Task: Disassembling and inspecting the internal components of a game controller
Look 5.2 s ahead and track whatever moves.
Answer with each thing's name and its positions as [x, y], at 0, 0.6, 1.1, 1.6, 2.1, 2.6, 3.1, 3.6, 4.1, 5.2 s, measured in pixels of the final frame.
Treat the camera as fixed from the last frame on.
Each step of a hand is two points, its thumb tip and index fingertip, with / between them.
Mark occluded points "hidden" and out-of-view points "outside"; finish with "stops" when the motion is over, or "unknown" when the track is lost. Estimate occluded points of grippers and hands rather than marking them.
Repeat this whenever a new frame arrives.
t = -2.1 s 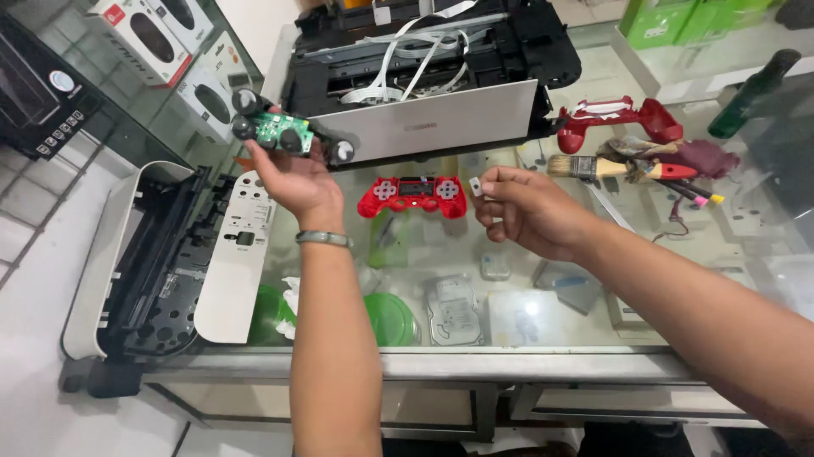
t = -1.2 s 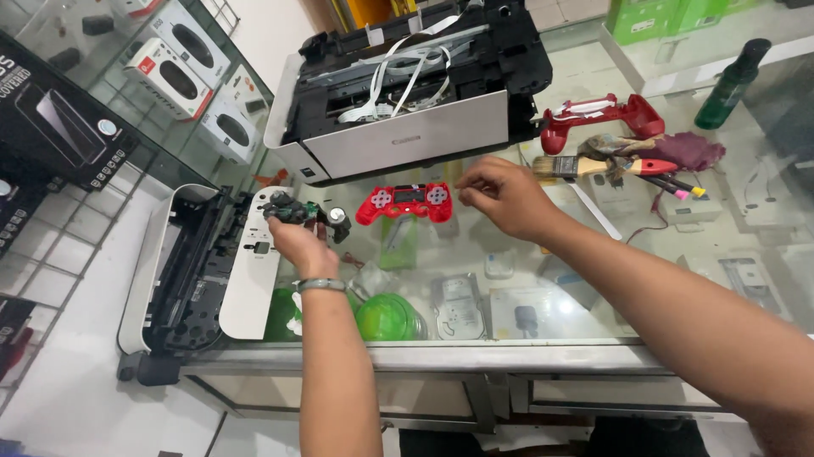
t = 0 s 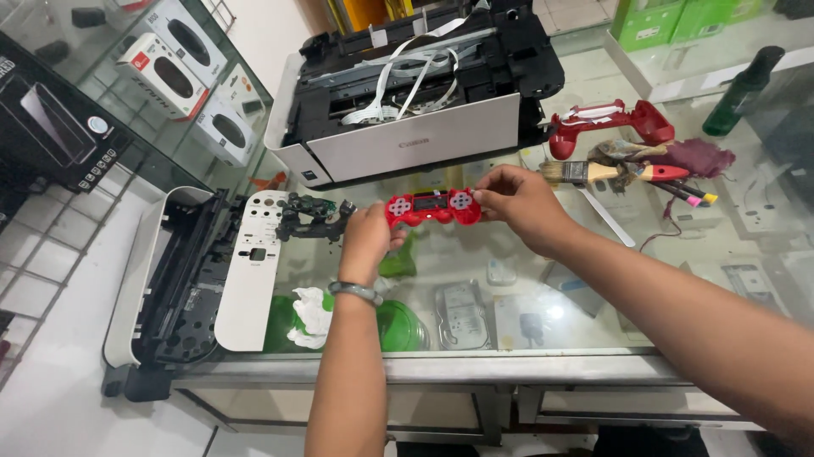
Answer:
red controller front shell with button pads: [432, 207] [445, 198] [469, 192] [471, 186] [470, 180] [473, 178] [474, 179] [477, 178] [489, 180] [498, 183]
small grey rubber button pad: hidden hidden [474, 202] [476, 194] [476, 190] [478, 189] [479, 188] [479, 187] [492, 193] [501, 195]
left hand: [382, 204]/[393, 212] [387, 196]/[408, 206] [421, 203]/[445, 204] [424, 203]/[443, 191] [420, 200]/[433, 181] [423, 201]/[433, 181] [425, 202]/[432, 180] [421, 202]/[431, 182] [438, 205]/[443, 182] [451, 205]/[453, 177]
right hand: [475, 196]/[476, 189] [491, 197]/[488, 184] [488, 208]/[478, 205] [483, 196]/[477, 196] [485, 195]/[480, 199] [488, 193]/[486, 193] [487, 195]/[484, 191] [531, 154]/[527, 131] [501, 186]/[516, 147] [502, 195]/[524, 152]

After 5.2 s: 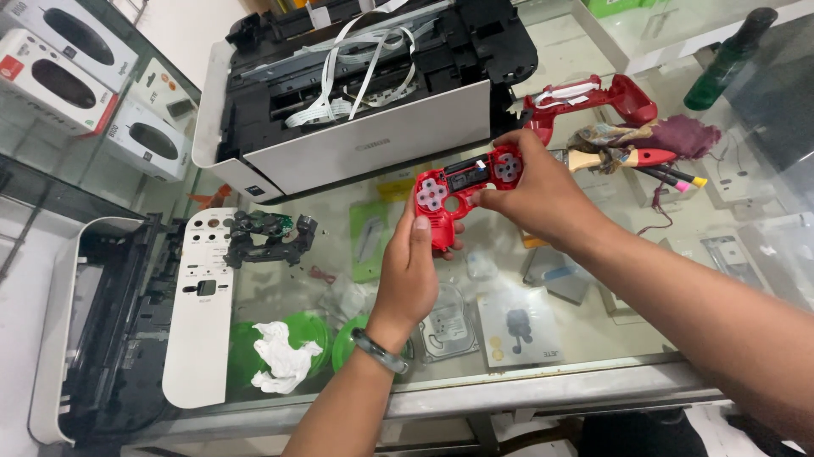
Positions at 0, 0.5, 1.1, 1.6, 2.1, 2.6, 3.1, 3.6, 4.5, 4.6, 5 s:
red controller front shell with button pads: [469, 184] [467, 183] [451, 209] [441, 209] [442, 209] [445, 208] [444, 210] [444, 209] [444, 212] [445, 211] [462, 221]
small grey rubber button pad: [474, 199] [472, 198] [456, 222] [448, 224] [447, 223] [448, 223] [448, 224] [448, 223] [449, 228] [450, 226] [471, 228]
left hand: [418, 218]/[417, 182] [412, 218]/[415, 185] [449, 232]/[410, 207] [440, 227]/[398, 209] [439, 227]/[399, 200] [433, 226]/[403, 203] [440, 229]/[404, 203] [435, 228]/[402, 203] [444, 232]/[404, 207] [444, 231]/[405, 205] [374, 200]/[415, 211]
right hand: [475, 198]/[495, 145] [491, 181]/[494, 141] [464, 217]/[477, 174] [460, 223]/[472, 175] [460, 221]/[475, 176] [477, 208]/[473, 172] [462, 221]/[471, 178] [464, 221]/[471, 177] [462, 223]/[472, 185] [464, 222]/[472, 182] [488, 182]/[478, 169]

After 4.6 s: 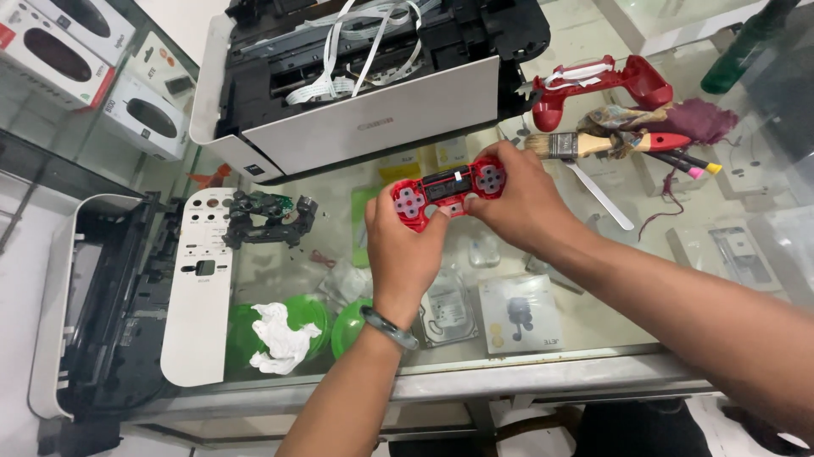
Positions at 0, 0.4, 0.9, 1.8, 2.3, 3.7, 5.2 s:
red controller front shell with button pads: [449, 194] [466, 204] [474, 265] [454, 231] [457, 237] [446, 233] [450, 232]
small grey rubber button pad: [454, 209] [475, 212] [491, 258] [466, 223] hidden hidden hidden
left hand: [448, 214]/[408, 187] [376, 180]/[418, 194] [459, 208]/[517, 235] [394, 208]/[473, 197] [402, 216]/[478, 204] [392, 197]/[464, 199] [395, 195]/[479, 193]
right hand: [469, 206]/[478, 165] [495, 164]/[484, 151] [471, 184]/[456, 191] [538, 216]/[486, 224] [527, 231]/[468, 229] [528, 217]/[468, 226] [521, 214]/[461, 225]

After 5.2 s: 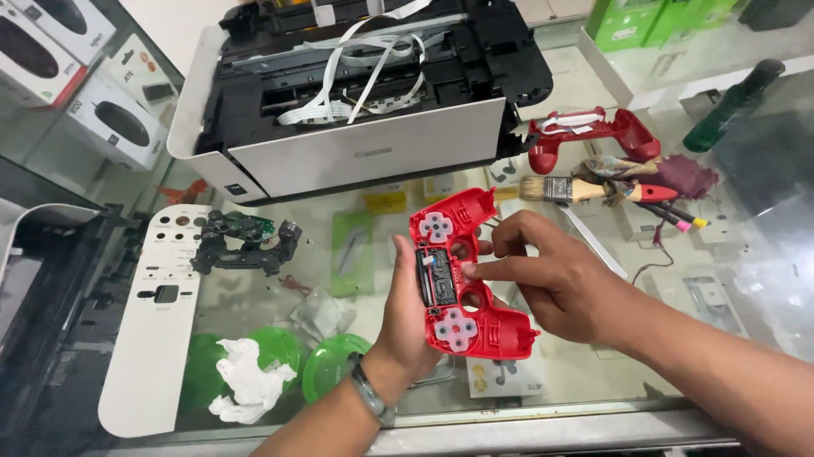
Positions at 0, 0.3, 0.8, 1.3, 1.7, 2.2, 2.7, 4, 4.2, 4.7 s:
red controller front shell with button pads: [452, 275] [454, 271] [453, 274] [454, 272] [454, 271] [449, 265] [377, 231] [418, 259] stops
small grey rubber button pad: hidden hidden hidden hidden hidden hidden [381, 223] [421, 247] stops
left hand: [396, 234]/[483, 237] [396, 234]/[481, 229] [396, 233]/[484, 231] [400, 234]/[485, 230] [399, 235]/[481, 230] [397, 227]/[472, 229] [315, 209]/[379, 215] [412, 244]/[372, 204] [418, 253]/[369, 204] [412, 235]/[369, 203]
right hand: [526, 262]/[467, 271] [521, 263]/[473, 266] [524, 254]/[470, 272] [488, 300]/[462, 269] [490, 304]/[466, 267] [492, 291]/[459, 261] [504, 261]/[478, 226] [473, 251]/[463, 233] [472, 254]/[465, 235] [482, 241]/[472, 226]

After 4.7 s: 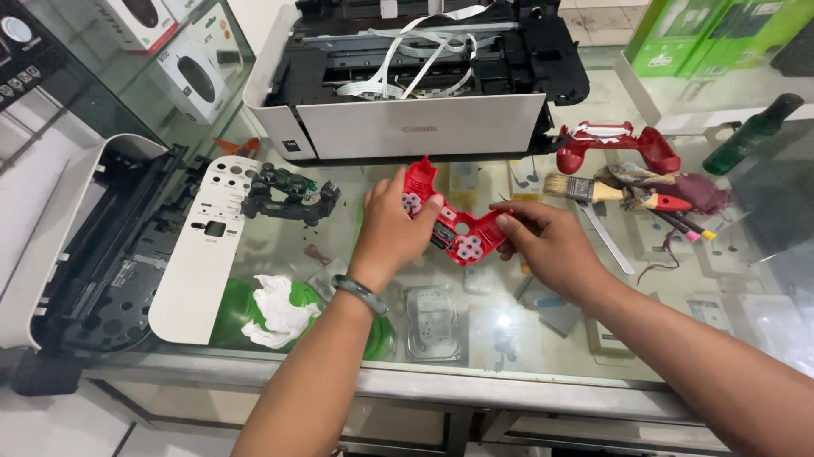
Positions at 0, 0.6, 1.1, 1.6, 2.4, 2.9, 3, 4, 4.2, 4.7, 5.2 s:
red controller front shell with button pads: [445, 223] [447, 223] [444, 228] [450, 227] [539, 226] [550, 232] stops
small grey rubber button pad: [448, 213] [452, 211] [450, 216] [454, 216] [535, 211] [545, 219] [543, 221] [543, 221] [544, 221] stops
left hand: [441, 202]/[405, 172] [411, 201]/[406, 175] [405, 205]/[408, 180] [417, 202]/[407, 178] [472, 255]/[457, 217] [503, 276]/[486, 249] [503, 278]/[487, 250] [503, 264]/[493, 256] [502, 260]/[496, 254] stops
right hand: [503, 218]/[495, 206] [506, 216]/[497, 200] [504, 219]/[495, 204] [510, 216]/[500, 202] [593, 170]/[577, 163] [599, 168]/[581, 170] [597, 169]/[580, 172] [593, 169]/[574, 176] [594, 169]/[580, 183] [601, 166]/[583, 168] [603, 164]/[585, 179]

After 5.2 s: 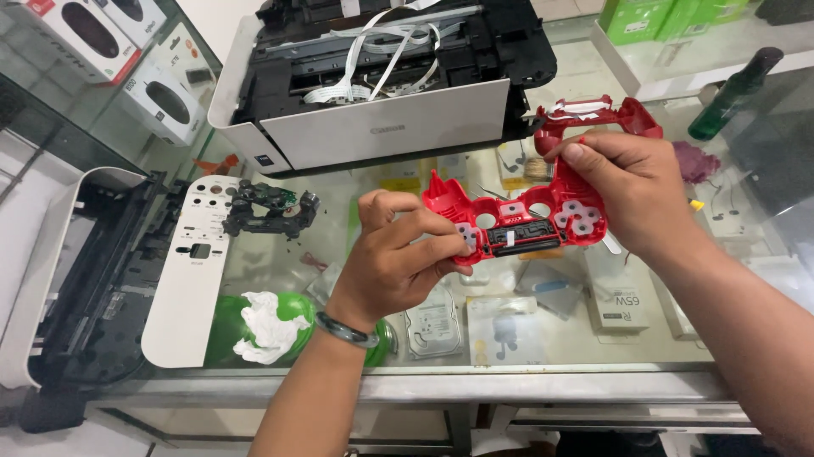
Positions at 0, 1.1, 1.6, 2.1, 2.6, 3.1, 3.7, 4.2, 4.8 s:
red controller front shell with button pads: [516, 223] [486, 210] [448, 240] [438, 240] stops
small grey rubber button pad: [511, 208] [484, 202] [448, 230] stops
metal tweezers: [497, 196] [497, 196] [497, 196] [497, 196] [505, 206] [511, 205] stops
left hand: [465, 256]/[464, 250] [444, 230]/[442, 213] [238, 189]/[212, 191] [250, 214]/[193, 226] [245, 210]/[223, 224] [230, 213]/[210, 222] [215, 187]/[238, 192] [207, 197]/[234, 206] [269, 194]/[228, 212]
right hand: [567, 148]/[553, 165] [542, 162]/[531, 161] [502, 206]/[490, 204] [488, 217]/[482, 209] [492, 209]/[498, 198] [513, 183]/[511, 179] [513, 186]/[507, 183] [511, 189]/[505, 188] [504, 196]/[499, 194]

